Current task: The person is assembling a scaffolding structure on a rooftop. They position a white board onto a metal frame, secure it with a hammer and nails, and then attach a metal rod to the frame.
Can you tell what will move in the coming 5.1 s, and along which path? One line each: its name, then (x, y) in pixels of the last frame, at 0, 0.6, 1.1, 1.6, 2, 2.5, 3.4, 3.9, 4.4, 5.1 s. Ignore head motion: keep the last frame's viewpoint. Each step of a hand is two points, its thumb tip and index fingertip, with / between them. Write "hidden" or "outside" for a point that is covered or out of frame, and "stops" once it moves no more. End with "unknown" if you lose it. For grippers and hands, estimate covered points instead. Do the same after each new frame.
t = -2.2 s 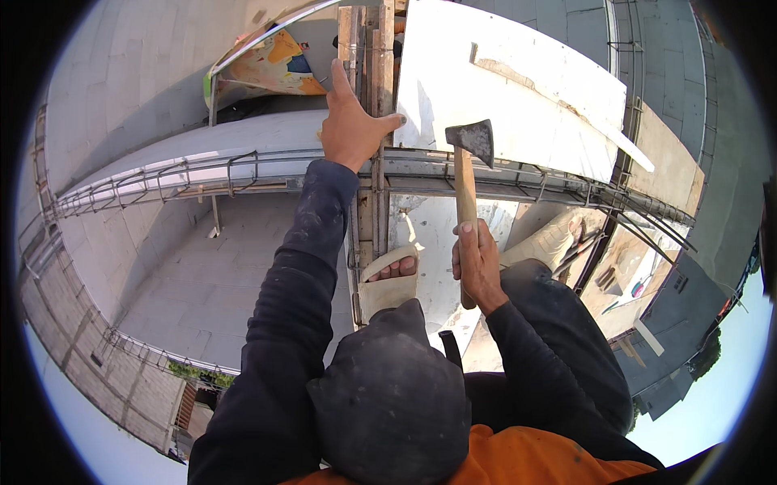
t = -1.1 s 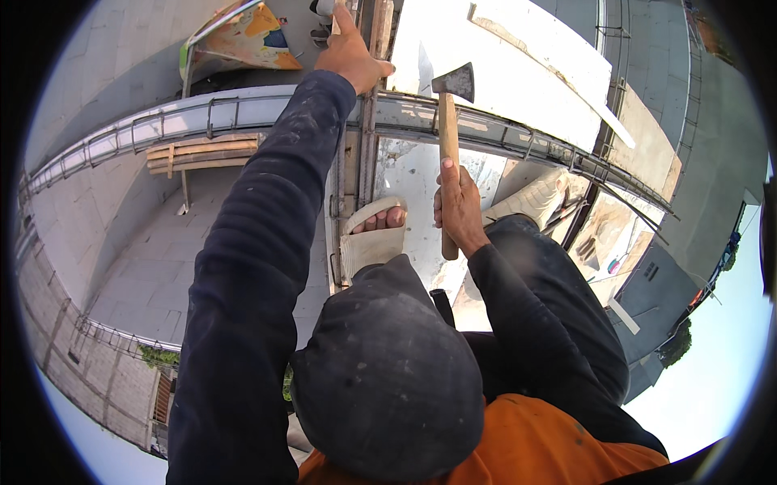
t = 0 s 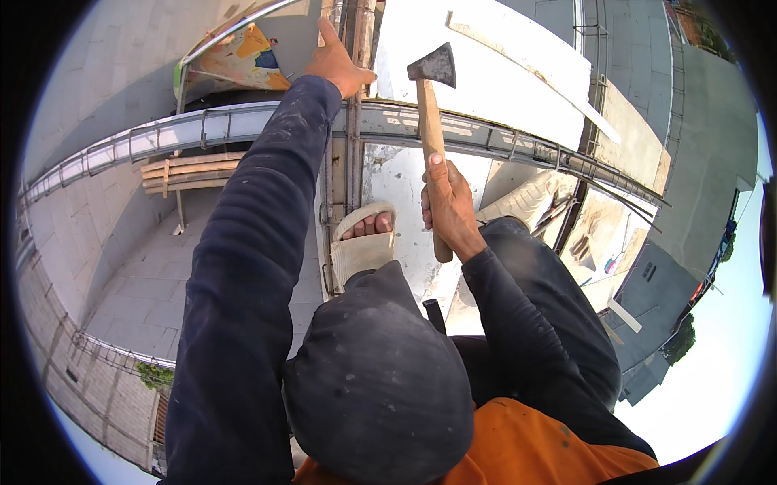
hatchet with wooden handle: (430, 125) (474, 95) (435, 120) (516, 96) (493, 154) (470, 163) (479, 153) (460, 116) (438, 118) (439, 126)
left hand: (371, 72)/(317, 20) (370, 73)/(317, 22) (372, 75)/(319, 26) (375, 74)/(322, 25) (369, 73)/(320, 21) (383, 61)/(375, 29) (373, 71)/(342, 9) (371, 75)/(339, 18) (372, 76)/(316, 26) (368, 74)/(316, 21)
right hand: (440, 150)/(430, 181) (475, 137)/(459, 164) (453, 140)/(457, 176) (549, 129)/(549, 124) (517, 173)/(516, 193) (490, 178)/(483, 202) (490, 176)/(500, 179) (488, 136)/(494, 125) (461, 132)/(481, 128) (459, 143)/(477, 133)

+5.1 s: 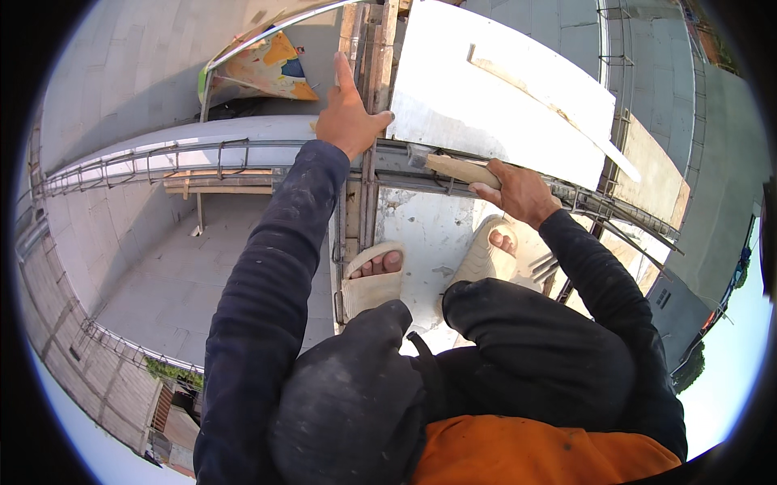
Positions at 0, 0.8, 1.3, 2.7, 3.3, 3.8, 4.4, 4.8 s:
hatchet with wooden handle: (454, 169) (456, 167) (472, 150) (480, 209) stops
left hand: (384, 112)/(332, 54) (385, 118)/(328, 61) (384, 115)/(329, 57) (350, 100)/(309, 48) (350, 112)/(306, 59) (336, 119)/(295, 68) (350, 118)/(302, 61) (358, 116)/(309, 60)
right hand: (473, 187)/(493, 174) (475, 183)/(496, 179) (501, 168)/(513, 175) (584, 253)/(577, 247) (605, 274)/(603, 269) (596, 273)/(595, 273) (595, 269)/(594, 269) (604, 269)/(602, 268)

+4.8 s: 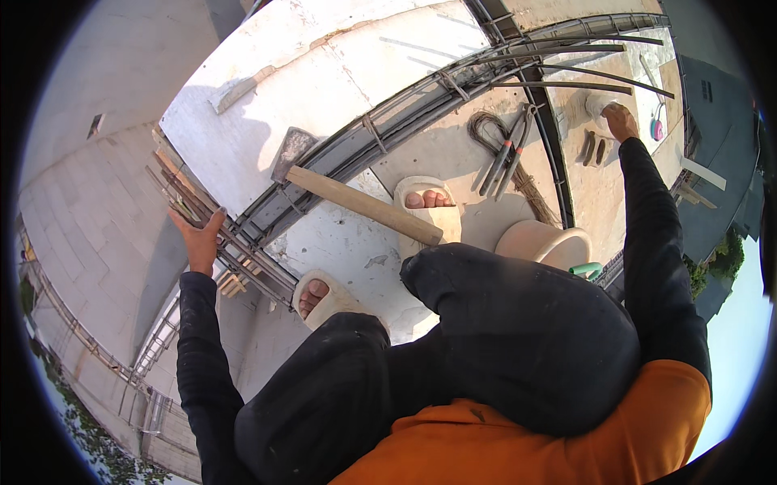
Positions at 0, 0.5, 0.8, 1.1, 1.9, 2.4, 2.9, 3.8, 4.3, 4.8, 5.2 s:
hatchet with wooden handle: (347, 198) (347, 198) (347, 198) (347, 198) (347, 198) (331, 196) (487, 125) (415, 125) (414, 133) (427, 119) (416, 126)
small metal nail: hidden hidden hidden hidden (308, 209) (272, 85) (363, 93) (368, 95) (368, 96) hidden hidden
left hand: (218, 216)/(170, 214) (215, 214)/(167, 214) (208, 217)/(164, 217) (210, 214)/(167, 212) (307, 234)/(304, 205) (279, 90)/(281, 86) (359, 97)/(360, 91) (362, 103)/(362, 100) (363, 103)/(364, 101) (317, 143)/(321, 109) (318, 144)/(323, 110)
right hand: (598, 109)/(596, 109) (601, 100)/(599, 96) (591, 105)/(588, 103) (606, 103)/(604, 102) (313, 225)/(327, 220) (355, 231)/(376, 205) (484, 211)/(491, 183) (443, 198)/(455, 162) (445, 197)/(456, 161) (449, 186)/(465, 161) (437, 186)/(458, 172)

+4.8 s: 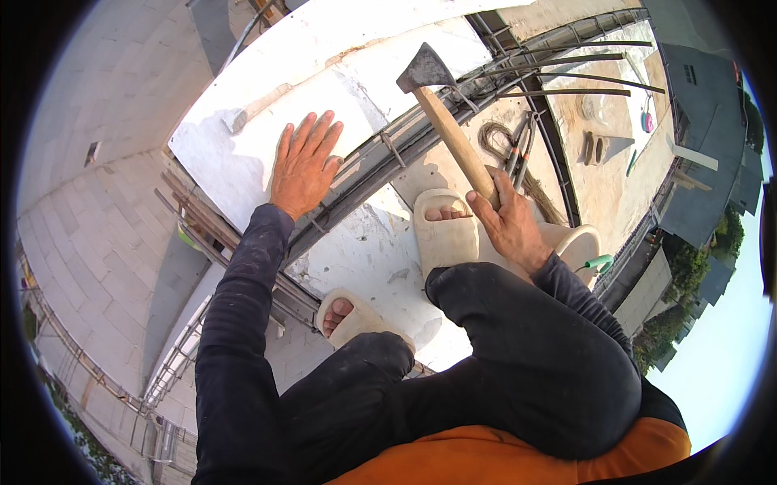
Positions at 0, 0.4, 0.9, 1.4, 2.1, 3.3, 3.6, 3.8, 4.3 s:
hatchet with wooden handle: (449, 131) (438, 137) (442, 119) (448, 112) (448, 119) (446, 141) (395, 233) (389, 243) (397, 249)
right hand: (475, 194)/(486, 170) (462, 196)/(479, 181) (461, 183)/(481, 168) (475, 175)/(493, 158) (480, 180)/(499, 163) (466, 195)/(486, 190) (440, 262)/(459, 249) (437, 274)/(454, 255) (449, 204)/(465, 190)

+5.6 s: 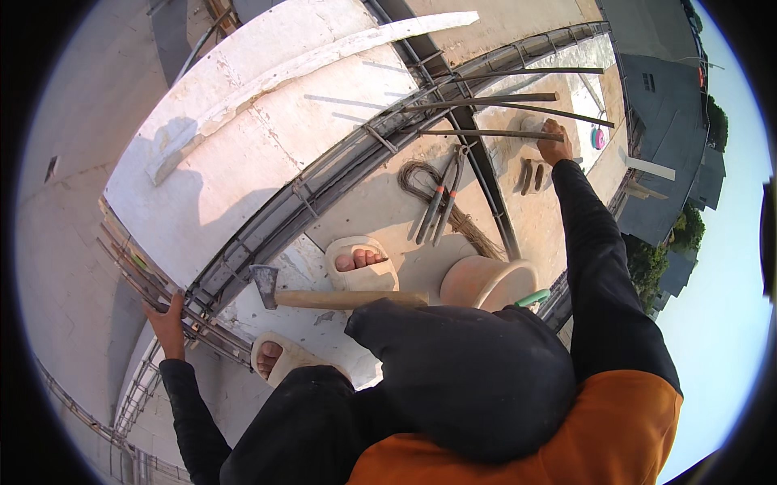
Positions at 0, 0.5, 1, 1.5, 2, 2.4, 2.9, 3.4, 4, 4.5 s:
hatchet with wooden handle: (330, 299) (330, 299) (330, 299) (330, 299) (330, 299) (312, 289) (277, 261) (245, 258) (249, 256) (253, 242)
small metal nail: hidden hidden hidden (410, 191) (261, 298) (186, 249) (211, 232) (213, 238) stops
left hand: (178, 288)/(149, 286) (183, 283)/(146, 288) (183, 281)/(147, 284) (175, 282)/(136, 281) (256, 308)/(261, 291) (190, 248)/(193, 238) (207, 238)/(213, 231) (214, 236)/(213, 234) (216, 240)/(216, 237) (215, 239)/(218, 239)
right hand: (542, 139)/(544, 129) (551, 135)/(551, 127) (562, 133)/(562, 135) (408, 185)/(410, 196) (256, 293)/(271, 300) (338, 298)/(341, 264) (335, 307)/(317, 255) (312, 290)/(287, 247) (319, 283)/(289, 246) (315, 276)/(297, 240)

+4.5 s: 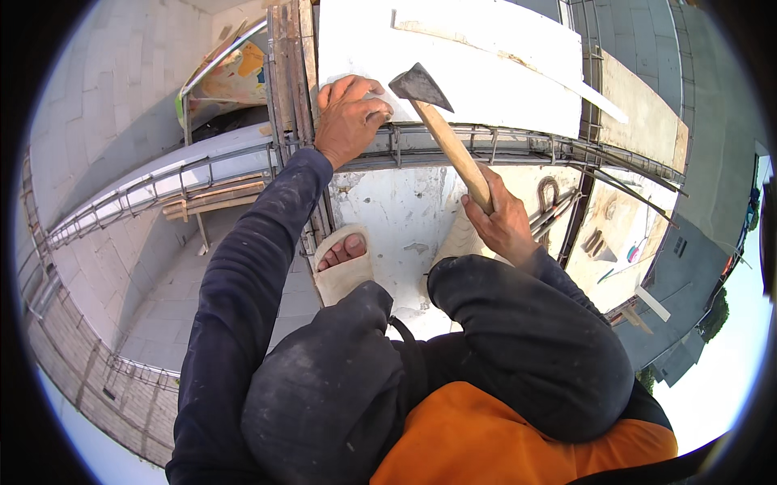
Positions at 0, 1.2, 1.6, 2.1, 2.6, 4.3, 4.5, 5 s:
hatchet with wooden handle: (447, 138) (485, 142) (463, 130) (486, 112) (451, 127) (500, 165) stops
long white wooden strip: (517, 58) (517, 58) (517, 58) (517, 58) (517, 58) (514, 58) (490, 53) (454, 48)
left hand: (384, 113)/(386, 115) (359, 116)/(342, 63) (360, 116)/(342, 65) (361, 117)/(342, 66) (362, 118)/(342, 65) (263, 121)/(245, 98) (262, 120)/(248, 98) (310, 143)/(305, 125)
right hand: (467, 203)/(477, 165) (477, 194)/(484, 188) (468, 181)/(475, 180) (476, 169)/(484, 171) (469, 169)/(488, 166) (500, 62)/(497, 33) (482, 64)/(469, 30) (427, 77)/(391, 55)

